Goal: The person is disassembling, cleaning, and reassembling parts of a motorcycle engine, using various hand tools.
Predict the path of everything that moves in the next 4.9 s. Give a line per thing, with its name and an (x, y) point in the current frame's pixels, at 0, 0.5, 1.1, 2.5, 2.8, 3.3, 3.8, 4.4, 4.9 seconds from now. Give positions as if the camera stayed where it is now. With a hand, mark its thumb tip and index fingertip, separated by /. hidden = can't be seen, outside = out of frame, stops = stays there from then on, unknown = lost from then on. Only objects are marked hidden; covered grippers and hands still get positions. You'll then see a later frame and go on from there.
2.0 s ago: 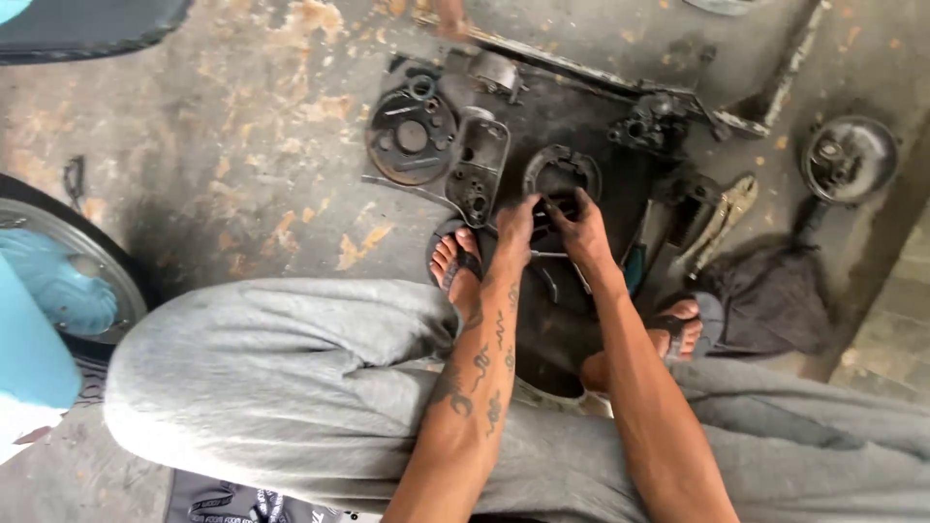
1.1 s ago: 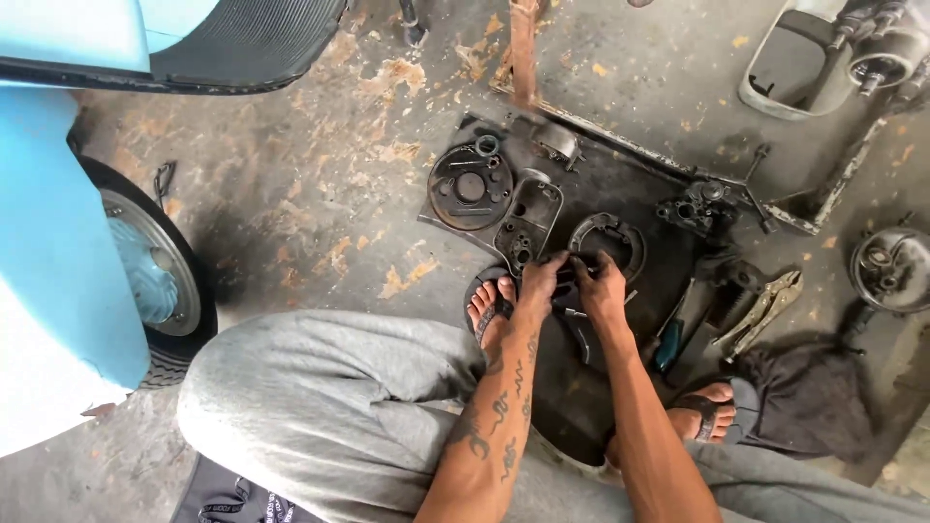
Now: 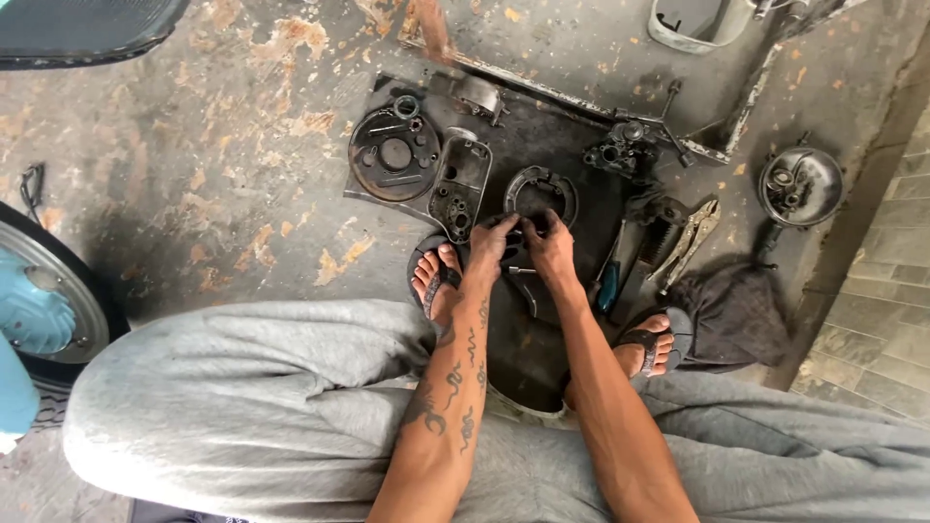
left hand: (522, 213)/(513, 217) (519, 208)/(512, 213) (360, 157)/(359, 157) (560, 188)/(561, 185) (534, 184)/(535, 183) (554, 181)/(542, 181) (688, 216)/(671, 220) (668, 264)/(662, 269) (680, 257)/(668, 264)
right hand: (525, 219)/(532, 216) (522, 220)/(529, 220) (444, 212)/(448, 213) (570, 186)/(574, 182) (543, 183)/(549, 179) (551, 192)/(556, 190) (703, 225)/(704, 225) (780, 209)/(785, 209) (785, 210)/(788, 208)

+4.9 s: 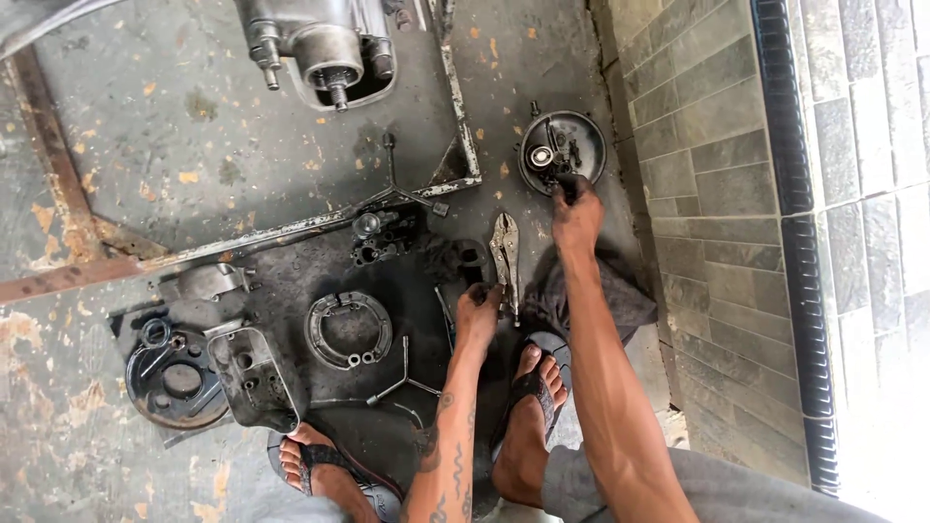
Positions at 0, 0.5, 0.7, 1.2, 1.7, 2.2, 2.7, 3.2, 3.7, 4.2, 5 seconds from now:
teal-handled screwdriver: (446, 320) (446, 320) (446, 320) (446, 320) (446, 320) (446, 320) (446, 320) (449, 338) (444, 356) (446, 386) (391, 421)
left hand: (500, 286)/(500, 293) (485, 287)/(486, 285) (435, 288)/(429, 286) (331, 329)/(332, 328) (219, 362)/(227, 355) (320, 350)/(336, 354) (400, 377)/(399, 374) (427, 378)/(420, 369) (453, 389)/(446, 385) (454, 394)/(445, 387) (399, 342)/(400, 337)
right hand: (557, 186)/(560, 180) (590, 188)/(602, 186) (525, 241)/(523, 233) (371, 331)/(376, 319) (351, 370)/(357, 358) (389, 344)/(400, 343) (431, 359)/(439, 364) (450, 346)/(468, 329) (441, 355)/(464, 349) (445, 354)/(469, 355) (458, 279)/(472, 278)

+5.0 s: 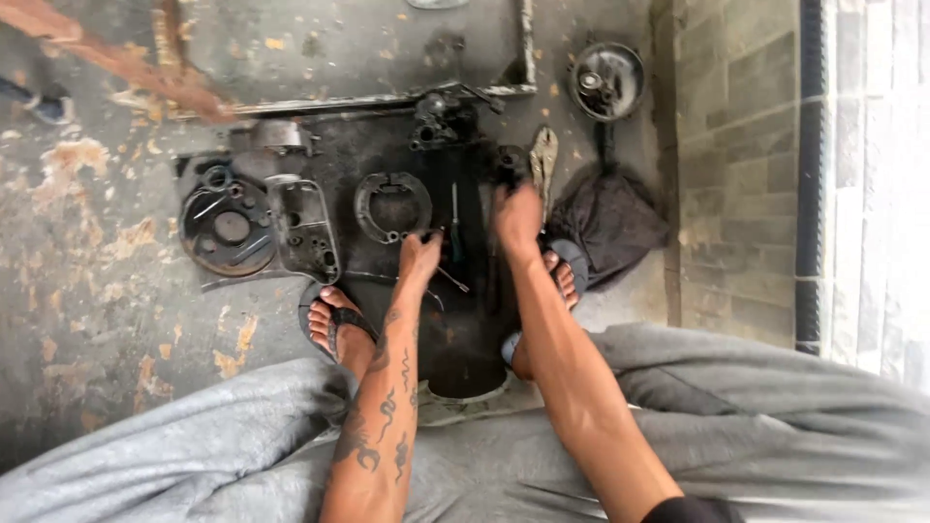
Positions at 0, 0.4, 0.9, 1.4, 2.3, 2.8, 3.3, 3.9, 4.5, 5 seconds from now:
teal-handled screwdriver: (455, 230) (455, 230) (455, 230) (455, 230) (455, 230) (452, 222) (459, 226) (536, 178) (463, 179) (462, 182)
dark cloth rag: (610, 222) (610, 223) (620, 232) (620, 214) (545, 159) (599, 236) (601, 247) stops
left hand: (439, 230)/(437, 234) (456, 224)/(453, 227) (451, 213)/(460, 217) (434, 207)/(441, 207) (522, 141)/(524, 157) (457, 247)/(451, 238) (472, 246)/(462, 252) (521, 226)/(512, 214) (458, 203)/(450, 187) (464, 203)/(457, 186)
right hand: (500, 185)/(512, 189) (606, 230)/(629, 240) (609, 212)/(653, 216) (603, 227)/(631, 237) (512, 161)/(534, 152) (592, 225)/(633, 234) (490, 208)/(491, 204) (561, 157)/(557, 163) (479, 175)/(468, 157) (475, 157)/(474, 179)

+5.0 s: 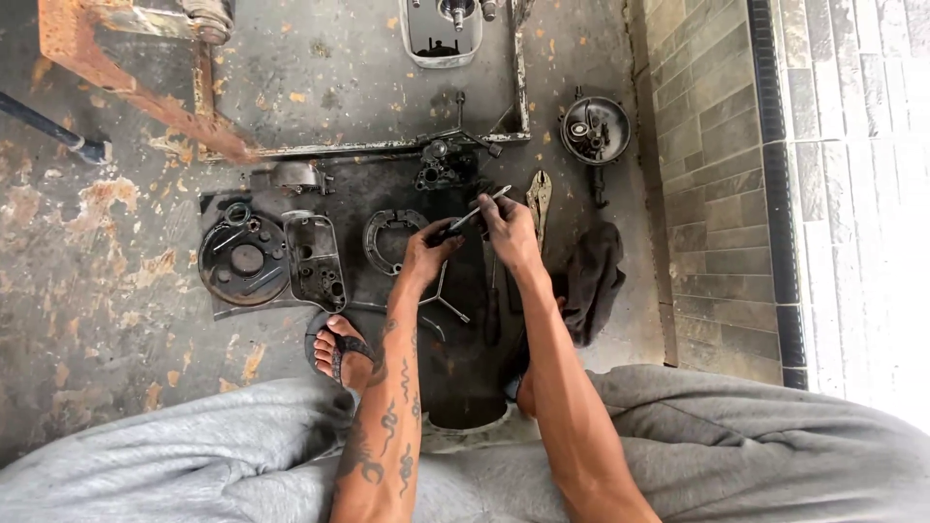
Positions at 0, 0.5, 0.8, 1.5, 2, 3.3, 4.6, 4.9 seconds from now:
left hand: (466, 238)/(461, 223) (465, 234)/(461, 218) (464, 235)/(461, 219) (473, 235)/(474, 227) (481, 217)/(481, 216) outside unknown
right hand: (477, 196)/(476, 216) (495, 185)/(486, 197) (498, 189)/(489, 199) (480, 201)/(478, 217) (508, 178)/(499, 185) outside unknown

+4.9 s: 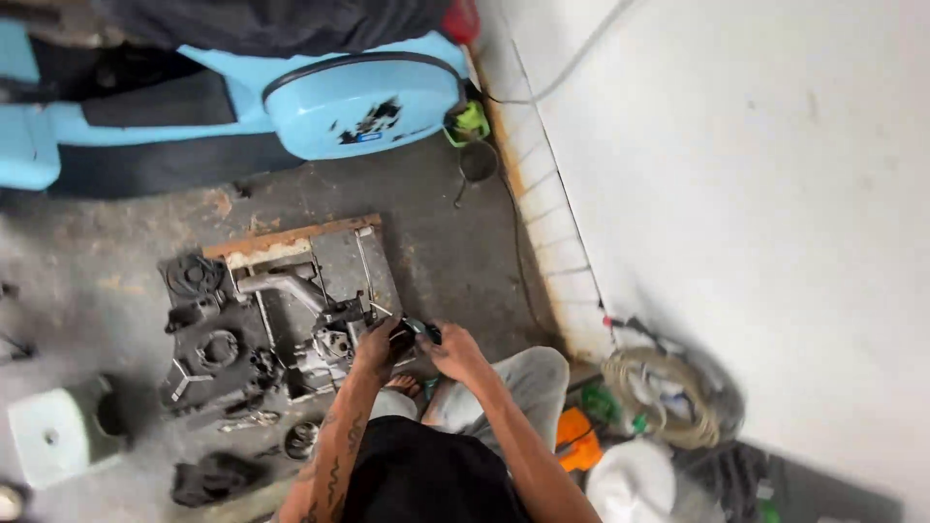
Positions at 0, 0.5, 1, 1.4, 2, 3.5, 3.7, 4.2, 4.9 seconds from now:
teal-handled screwdriver: (414, 325) (459, 297) (455, 308) (428, 306) (459, 315) (421, 332) (411, 334) (416, 332) (396, 326)
left hand: (404, 313)/(402, 318) (446, 290)/(446, 297) (444, 309)/(445, 309) (417, 305)/(420, 304) (449, 313)/(447, 310) (407, 334)/(408, 330) (393, 339)/(392, 334) (410, 338)/(403, 338) (394, 331)/(384, 329)
right hand: (418, 338)/(431, 324) (471, 305)/(472, 289) (474, 314)/(467, 303) (450, 311)/(439, 305) (495, 330)/(473, 325) (438, 334)/(445, 327) (434, 336)/(434, 332) (431, 335)/(433, 332) (410, 327)/(409, 324)

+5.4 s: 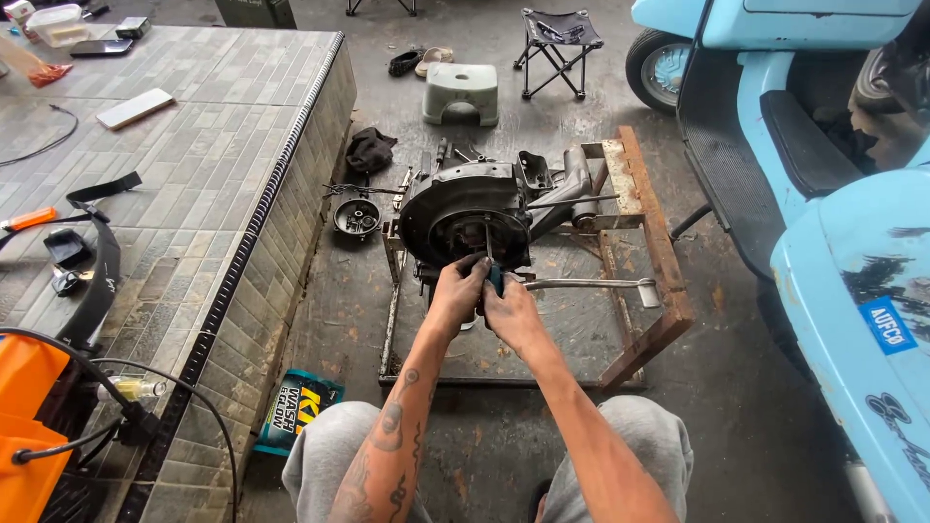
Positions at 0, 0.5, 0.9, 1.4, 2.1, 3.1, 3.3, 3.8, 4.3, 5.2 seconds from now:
left hand: (488, 258)/(488, 256) (491, 296)/(479, 293) (485, 297)/(477, 293) (487, 286)/(480, 294) (532, 310)/(466, 295) (507, 308)/(483, 298) (494, 305)/(480, 290) (492, 306)/(481, 292) (494, 302)/(482, 294) (485, 296)/(479, 292)
right hand: (485, 284)/(483, 296) (479, 268)/(480, 289) (479, 269)/(476, 295) (480, 284)/(484, 285) (476, 276)/(487, 273) (479, 282)/(489, 279) (489, 272)/(490, 283) (489, 278)/(489, 287) (482, 276)/(482, 290) (490, 276)/(480, 280)

